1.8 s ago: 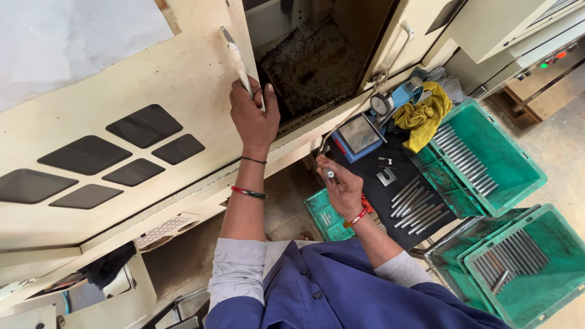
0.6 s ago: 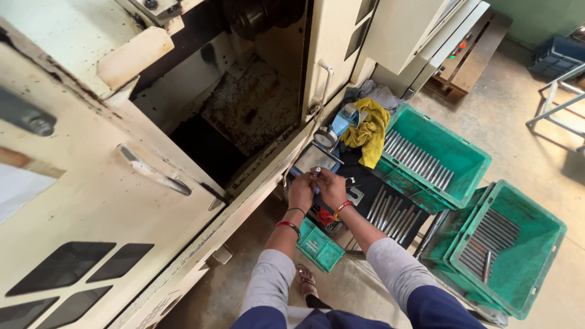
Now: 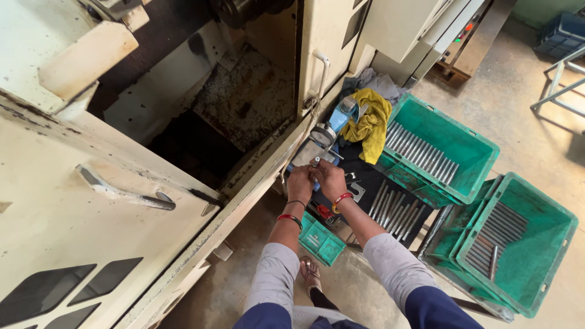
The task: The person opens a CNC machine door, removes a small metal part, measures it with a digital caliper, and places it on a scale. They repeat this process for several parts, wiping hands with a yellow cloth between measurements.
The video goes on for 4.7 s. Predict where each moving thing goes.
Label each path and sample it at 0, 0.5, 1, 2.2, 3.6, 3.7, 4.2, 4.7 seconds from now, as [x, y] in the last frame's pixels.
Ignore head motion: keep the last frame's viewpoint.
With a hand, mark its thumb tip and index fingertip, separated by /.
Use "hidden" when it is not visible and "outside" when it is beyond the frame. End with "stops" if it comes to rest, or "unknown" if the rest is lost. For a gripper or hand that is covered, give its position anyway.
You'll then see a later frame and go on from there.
shiny machined metal rod: [316, 163] [317, 158] [319, 152] [318, 150] [329, 175] [347, 171] [421, 123] hidden
left hand: [314, 169]/[312, 165] [314, 163]/[314, 160] [317, 157]/[316, 154] [317, 153]/[316, 151] [329, 181]/[329, 179] [336, 183]/[336, 179] [325, 206]/[321, 202] [290, 233]/[286, 231]
right hand: [312, 168]/[313, 161] [314, 163]/[314, 157] [316, 157]/[317, 150] [316, 152]/[318, 147] [329, 182]/[331, 176] [340, 179]/[342, 174] [400, 124]/[410, 128] [396, 134]/[400, 136]

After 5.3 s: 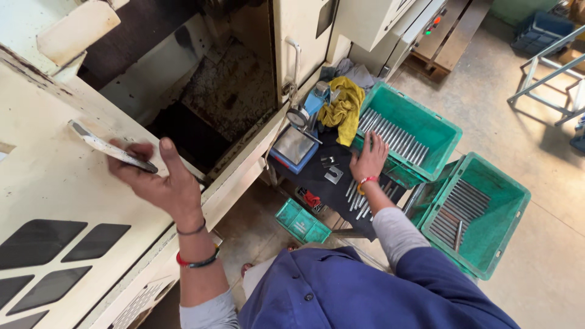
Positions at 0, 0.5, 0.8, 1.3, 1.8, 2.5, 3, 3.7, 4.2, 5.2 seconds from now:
dull gray metal rod: hidden hidden hidden [328, 203] [224, 168] [177, 163] stops
left hand: [163, 142]/[121, 143] [157, 134]/[146, 148] [161, 134]/[151, 149] [162, 132]/[154, 148] [176, 137]/[146, 134] [178, 143]/[159, 133] [180, 147]/[148, 137] [181, 147]/[142, 138] stops
right hand: [353, 150]/[366, 131] [349, 172]/[368, 160] [353, 167]/[371, 159] [326, 168]/[329, 174] [194, 145]/[182, 140] [137, 140]/[150, 152] [141, 139]/[156, 146] [139, 144]/[154, 150] [136, 150]/[149, 152] [135, 151]/[149, 152]

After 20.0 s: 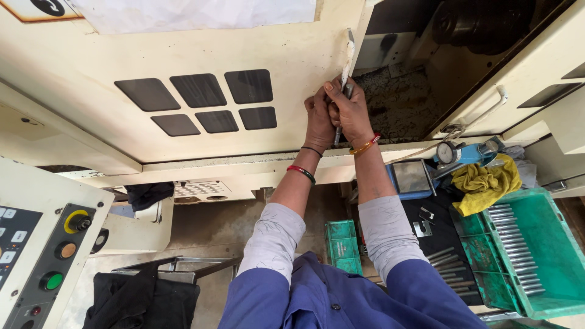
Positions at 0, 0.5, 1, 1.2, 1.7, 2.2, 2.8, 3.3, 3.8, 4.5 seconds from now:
left hand: [342, 105]/[327, 80] [342, 105]/[327, 81] [341, 105]/[327, 80] [341, 106]/[326, 80] [340, 105]/[325, 80] [340, 106]/[323, 80] [340, 104]/[323, 79] [339, 103]/[323, 79] [339, 105]/[324, 80] [325, 129]/[318, 94]

